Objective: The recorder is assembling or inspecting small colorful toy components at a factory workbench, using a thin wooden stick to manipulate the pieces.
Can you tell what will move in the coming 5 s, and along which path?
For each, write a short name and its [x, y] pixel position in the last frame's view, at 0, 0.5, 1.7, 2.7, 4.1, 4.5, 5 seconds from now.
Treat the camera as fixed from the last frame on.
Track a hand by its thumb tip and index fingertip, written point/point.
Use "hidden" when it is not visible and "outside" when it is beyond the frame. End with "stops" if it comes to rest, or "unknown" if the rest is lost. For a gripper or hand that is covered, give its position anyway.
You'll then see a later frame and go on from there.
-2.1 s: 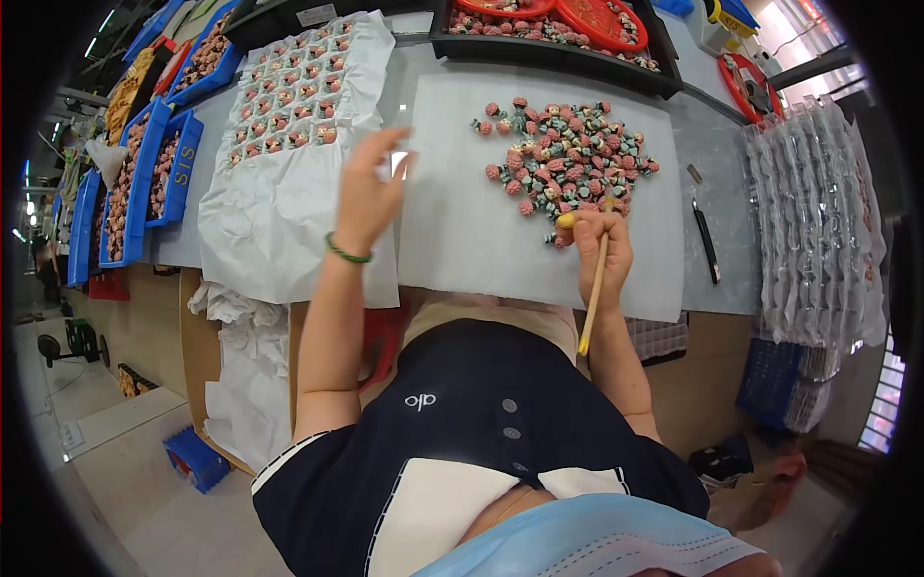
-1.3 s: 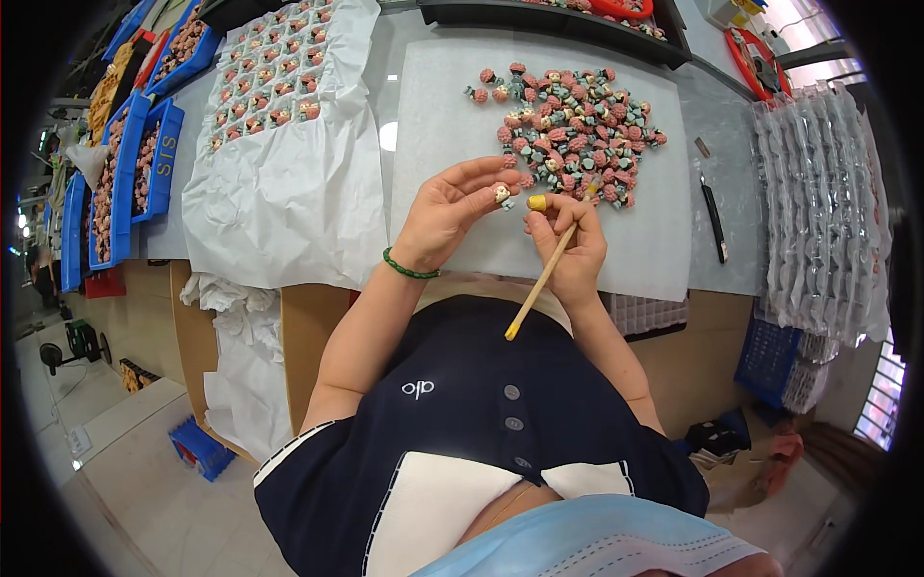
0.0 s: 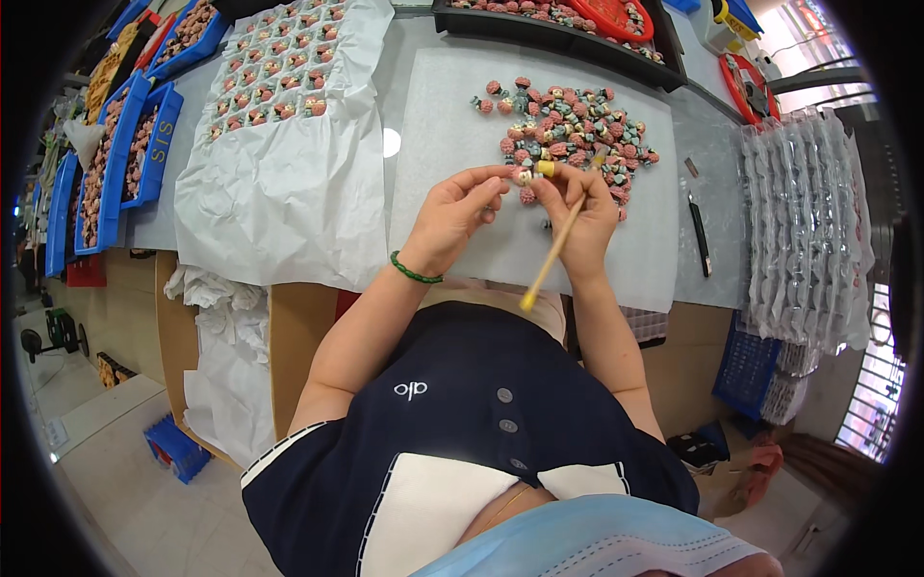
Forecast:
thin wooden stick with yellow tips: [562, 235] [557, 267] [541, 252] [553, 242] [580, 266] [556, 262] [528, 220]
small pink-haired toy figurine: [524, 182] [521, 205] [495, 197] hidden [217, 158] stops
small pink-haired toy figurine: [510, 170] [510, 170] [510, 170] [510, 170] [516, 209] [512, 211] [462, 188]
small pink-haired toy figurine: hidden hidden hidden hidden [551, 171] [551, 171] [511, 187]
left hand: [496, 181]/[509, 175] [507, 186]/[525, 187] [495, 212]/[500, 181] [207, 145]/[193, 150] [535, 199]/[548, 189] [521, 201]/[533, 181] [469, 170]/[480, 156]
right hand: [536, 184]/[559, 193] [533, 216]/[556, 225] [508, 215]/[536, 217] [526, 186]/[546, 198] [558, 219]/[577, 227] [535, 227]/[563, 239] [522, 192]/[525, 182]

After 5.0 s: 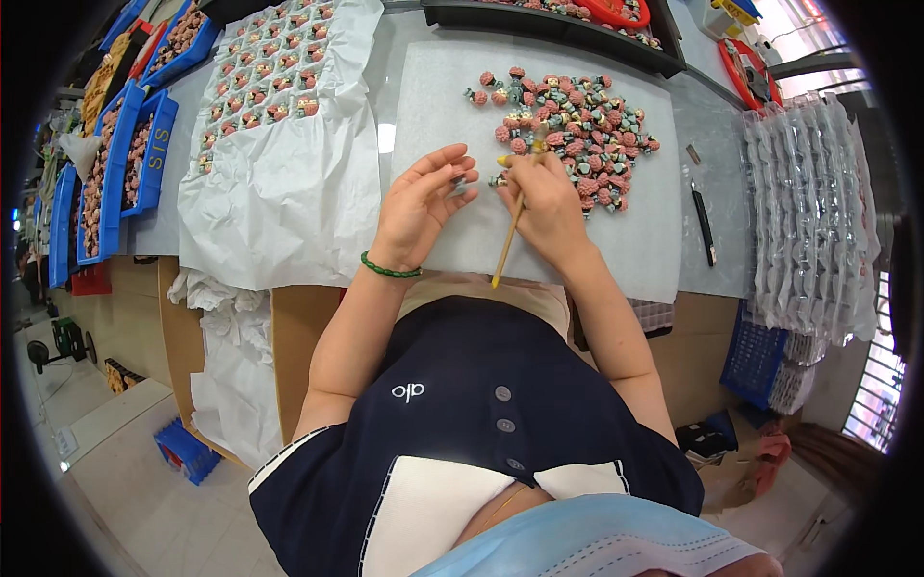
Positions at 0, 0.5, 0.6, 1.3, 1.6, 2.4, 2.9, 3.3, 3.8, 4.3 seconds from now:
thin wooden stick with yellow tips: [517, 213] [552, 239] [558, 246] [546, 259] [544, 255] [627, 203] [639, 185] [623, 170] [684, 171] [805, 154]
small pink-haired toy figurine: [458, 180] [478, 201] [479, 201] [484, 198] [486, 196] hidden hidden hidden hidden hidden
small pink-haired toy figurine: [500, 180] [517, 186] [514, 186] [513, 204] [511, 198] [520, 208] [523, 205] [527, 206] [542, 185] [606, 173]
left hand: [452, 165]/[465, 150] [508, 199]/[517, 174] [503, 194]/[512, 172] [501, 199]/[514, 188] [497, 196]/[509, 173] [513, 200]/[526, 190] [513, 201]/[526, 191] [518, 204]/[532, 190] [541, 187]/[552, 172] [608, 171]/[611, 157]
right hand: [510, 185]/[512, 174] [520, 194]/[546, 199] [524, 198]/[548, 204] [523, 214]/[548, 224] [517, 219]/[548, 229] [566, 196]/[546, 206] [573, 182]/[561, 192] [573, 175]/[561, 185] [636, 160]/[624, 164] [794, 134]/[783, 131]

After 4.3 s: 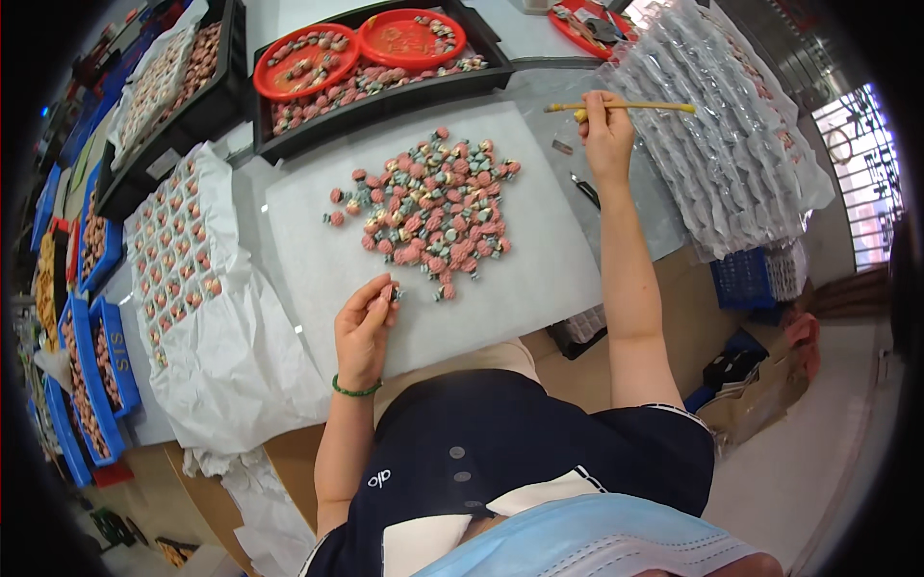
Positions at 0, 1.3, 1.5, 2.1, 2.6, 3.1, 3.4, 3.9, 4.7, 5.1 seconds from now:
thin wooden stick with yellow tips: [621, 105] outside outside outside [387, 276] [351, 320] [356, 326] [375, 311] [392, 311] [388, 351]
small pink-haired toy figurine: hidden hidden hidden hidden [315, 334] [312, 358] [320, 359] [327, 353] stops
small pink-haired toy figurine: [391, 293] [430, 92] [426, 91] [355, 215] [330, 322] [328, 349] [336, 348] [344, 342] stops
left hand: [383, 299]/[388, 276] [421, 89]/[424, 90] [417, 88]/[421, 89] [346, 215]/[352, 206] [324, 329]/[326, 307] [325, 352]/[326, 336] [331, 355]/[333, 339] [337, 349]/[341, 330] stops
right hand: [593, 93]/[582, 98] outside outside outside [362, 283]/[356, 290] [320, 342]/[328, 342] [324, 348]/[332, 346] [340, 333]/[345, 335] [349, 327]/[352, 325] [345, 363]/[350, 359]

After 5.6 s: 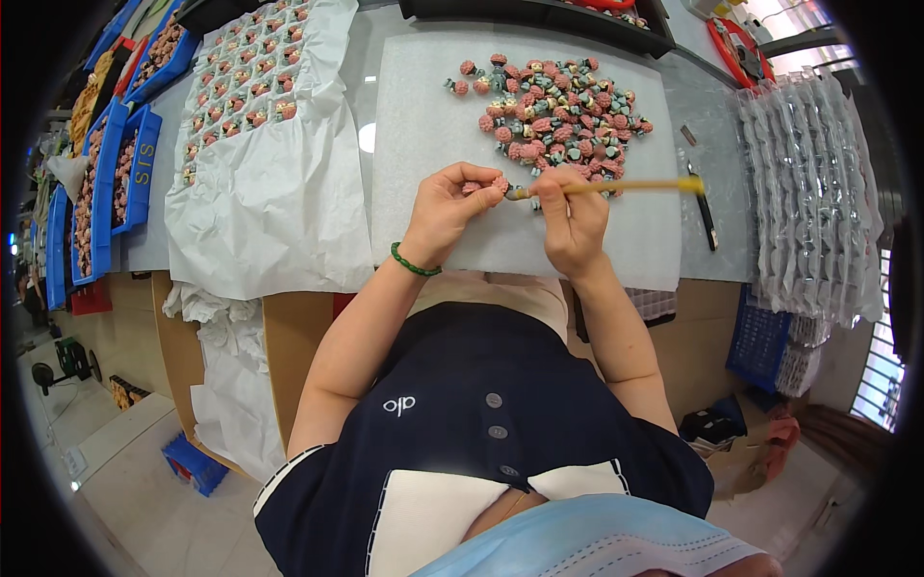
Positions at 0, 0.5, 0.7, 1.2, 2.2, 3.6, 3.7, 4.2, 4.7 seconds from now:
thin wooden stick with yellow tips: [606, 186] [604, 195] [586, 182] [717, 236] [737, 265] [583, 239] stops
black craft knife: [703, 208] [703, 208] [703, 208] [703, 208] [686, 185] [574, 205] stops
small pink-haired toy figurine: [471, 188] [467, 187] [467, 188] [491, 189] [526, 206] [495, 200] stops
small pink-haired toy figurine: [504, 186] [501, 184] [502, 186] [523, 184] [554, 201] [524, 193] stops
left hand: [499, 190]/[500, 176] [493, 184]/[493, 177] [493, 187]/[495, 177] [519, 194]/[520, 174] [546, 211]/[545, 191] [517, 205]/[517, 183] stops
right hand: [541, 183]/[536, 188] [537, 185]/[532, 191] [537, 192]/[532, 197] [716, 193]/[717, 188] [727, 211]/[732, 191] [551, 204]/[573, 196] stops

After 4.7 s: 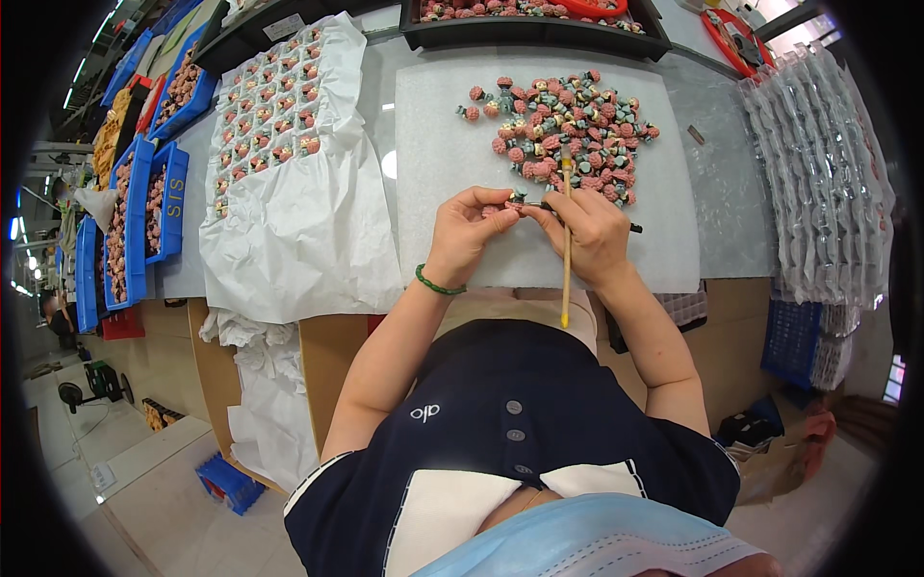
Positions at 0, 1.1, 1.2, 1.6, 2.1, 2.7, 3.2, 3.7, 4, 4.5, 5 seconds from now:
thin wooden stick with yellow tips: [567, 242] [565, 240] [565, 240] [563, 241] [568, 241] [685, 219] [585, 214] [622, 211] [746, 180] [726, 150] [661, 165]
black craft knife: [580, 215] [579, 214] [579, 214] [576, 215] [581, 217] [701, 198] [718, 214] stops
small reddish sandpaper strip: [696, 136] [696, 136] [696, 136] [696, 136] [696, 136] [696, 136] [696, 136] [696, 136] [696, 136] [694, 134] [642, 128]
small pink-haired toy figurine: [515, 203] [513, 201] [513, 201] [512, 201] [512, 203] [474, 204] [485, 210] [500, 212] [551, 200] [549, 203] [475, 208]
left hand: [512, 213]/[510, 194] [509, 210]/[508, 192] [509, 211]/[508, 193] [507, 214]/[506, 193] [506, 212]/[505, 193] [463, 204]/[480, 190] [473, 207]/[486, 194] [490, 210]/[501, 200] [540, 198]/[550, 186] [541, 207]/[546, 186] [464, 215]/[474, 193]
right hand: [536, 210]/[555, 203] [533, 208]/[552, 201] [534, 208]/[552, 200] [533, 208]/[550, 197] [541, 208]/[553, 197] [682, 191]/[691, 181] [537, 204]/[523, 196] [591, 162]/[584, 157] [740, 149]/[742, 145] [713, 141]/[719, 129] [619, 133]/[617, 122]

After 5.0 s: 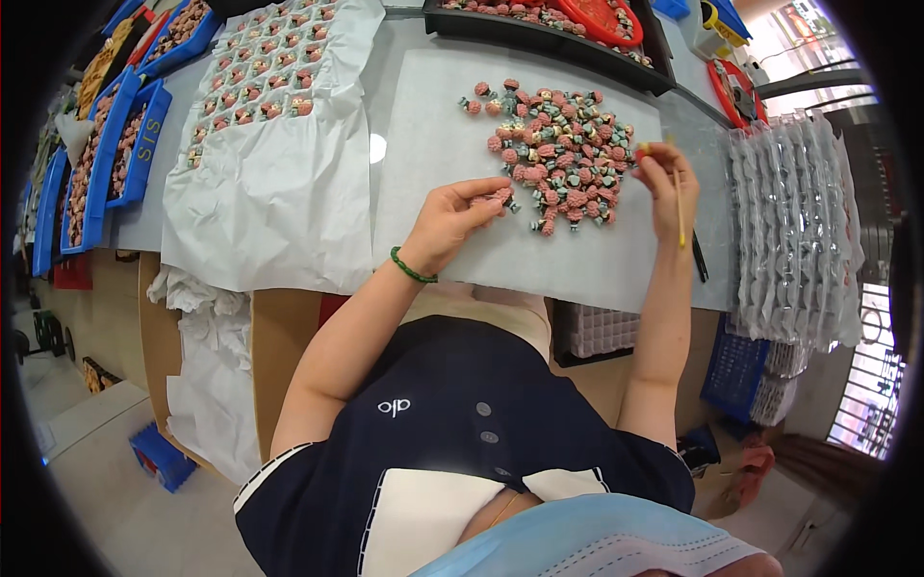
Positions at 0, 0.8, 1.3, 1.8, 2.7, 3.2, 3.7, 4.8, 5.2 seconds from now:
thin wooden stick with yellow tips: [679, 195] [556, 221] [544, 224] [541, 228] [533, 231] [587, 228] [566, 236] [611, 169] [678, 11]
small reddish sandpaper strip: [638, 156] [509, 200] [506, 200] [503, 198] [495, 200] [557, 185] [519, 203] [737, 136] hidden
small pink-haired toy figurine: [507, 198] [493, 203] [491, 204] [490, 203] [485, 205] [489, 207] [509, 208] [566, 141] outside
left hand: [497, 203]/[507, 183] [484, 201]/[495, 193] [483, 202]/[494, 194] [483, 200]/[494, 192] [481, 200]/[489, 194] [481, 204]/[492, 194] [498, 206]/[508, 195] [537, 151]/[549, 154] [528, 138]/[545, 138]
right hand: [648, 158]/[647, 148] [509, 198]/[514, 182] [504, 200]/[510, 198] [504, 197]/[513, 200] [500, 201]/[510, 208] [555, 189]/[569, 194] [533, 205]/[545, 206] [574, 142]/[579, 125] outside

